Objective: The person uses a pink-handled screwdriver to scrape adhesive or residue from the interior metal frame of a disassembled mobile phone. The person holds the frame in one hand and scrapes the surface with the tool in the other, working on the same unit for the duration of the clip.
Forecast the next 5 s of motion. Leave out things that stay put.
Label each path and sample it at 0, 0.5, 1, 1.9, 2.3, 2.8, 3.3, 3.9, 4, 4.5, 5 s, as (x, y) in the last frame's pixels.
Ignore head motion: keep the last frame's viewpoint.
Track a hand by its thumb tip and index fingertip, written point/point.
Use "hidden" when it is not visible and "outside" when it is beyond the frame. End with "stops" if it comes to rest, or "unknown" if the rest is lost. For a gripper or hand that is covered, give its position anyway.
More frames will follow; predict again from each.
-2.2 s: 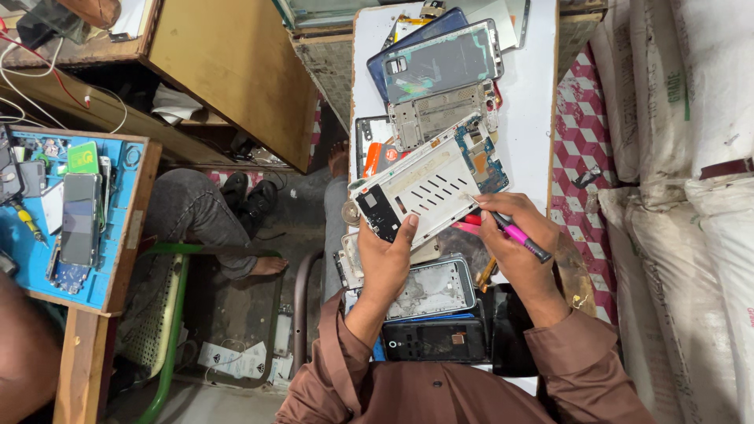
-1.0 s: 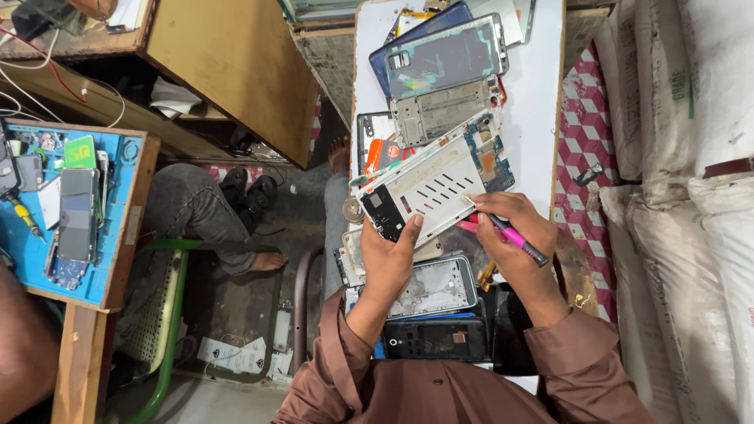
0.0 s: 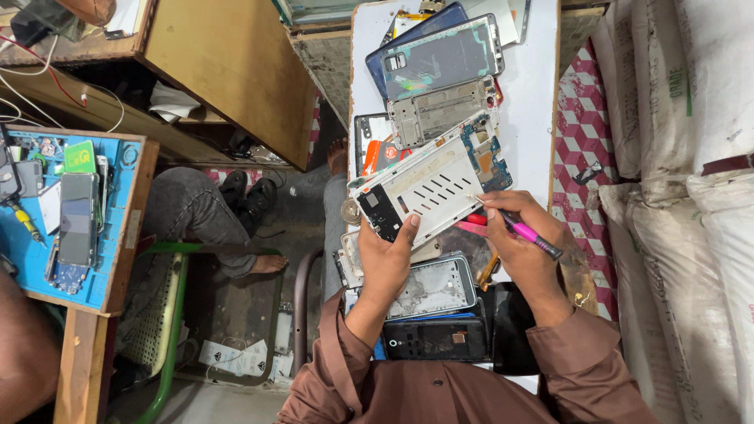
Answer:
pink-handled screwdriver: (522, 228) (508, 234) (507, 233) (510, 231) (514, 233) (507, 229) (509, 231) (516, 229) (509, 233) stops

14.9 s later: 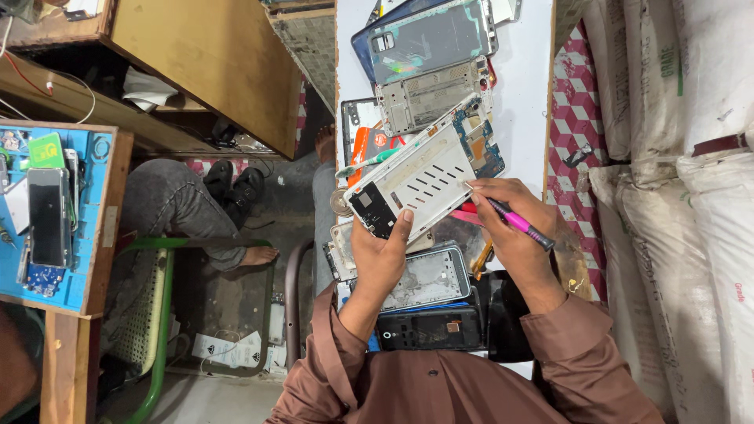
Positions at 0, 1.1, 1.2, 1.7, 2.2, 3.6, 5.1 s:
pink-handled screwdriver: (511, 217) (516, 216) (514, 218) (514, 214) (510, 217) (544, 212) (647, 150)
right hand: (477, 198)/(477, 188) (479, 193)/(480, 184) (477, 196)/(479, 190) (478, 193)/(478, 186) (474, 196)/(479, 190) (512, 188)/(509, 183) (672, 180)/(648, 175)

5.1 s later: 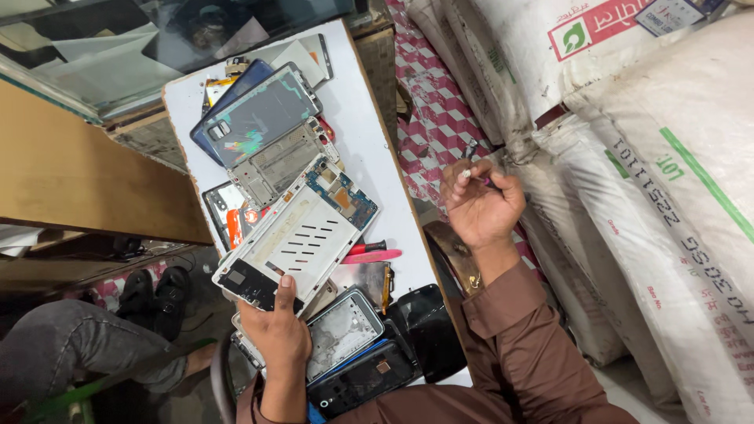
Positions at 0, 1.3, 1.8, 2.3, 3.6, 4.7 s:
pink-handled screwdriver: (470, 157) (517, 186) (395, 253) (379, 264) (367, 277) (353, 301)
left hand: (288, 279)/(266, 264) (292, 281)/(269, 266) (288, 284)/(271, 273) (285, 286)/(268, 271) (284, 286)/(266, 271) (249, 300)/(261, 269)
right hand: (499, 175)/(479, 177) (510, 165)/(502, 155) (366, 251)/(362, 238) (350, 263)/(344, 252) (338, 273)/(332, 263) (321, 295)/(309, 283)

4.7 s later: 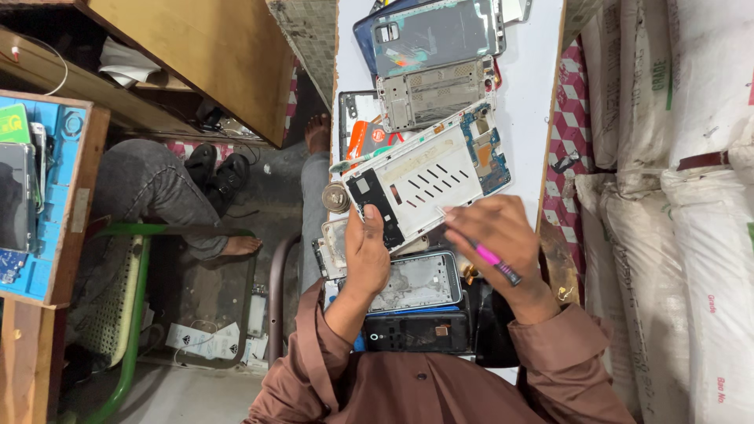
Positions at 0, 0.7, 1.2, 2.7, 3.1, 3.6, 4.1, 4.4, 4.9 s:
pink-handled screwdriver: (482, 251) (473, 252) (476, 251) (453, 267) (455, 269) (555, 226) (528, 222) (507, 234) (497, 236)
left hand: (368, 207)/(382, 183) (375, 206)/(383, 185) (377, 204)/(383, 182) (376, 203)/(371, 175) (382, 203)/(380, 177) (385, 204)/(365, 171) (390, 200)/(371, 172) stops
right hand: (445, 231)/(447, 215) (440, 236)/(438, 221) (445, 233)/(440, 223) (424, 250)/(406, 240) (428, 250)/(407, 247) (530, 194)/(539, 174) (499, 204)/(501, 194) (480, 216)/(476, 208) (472, 219)/(466, 208)

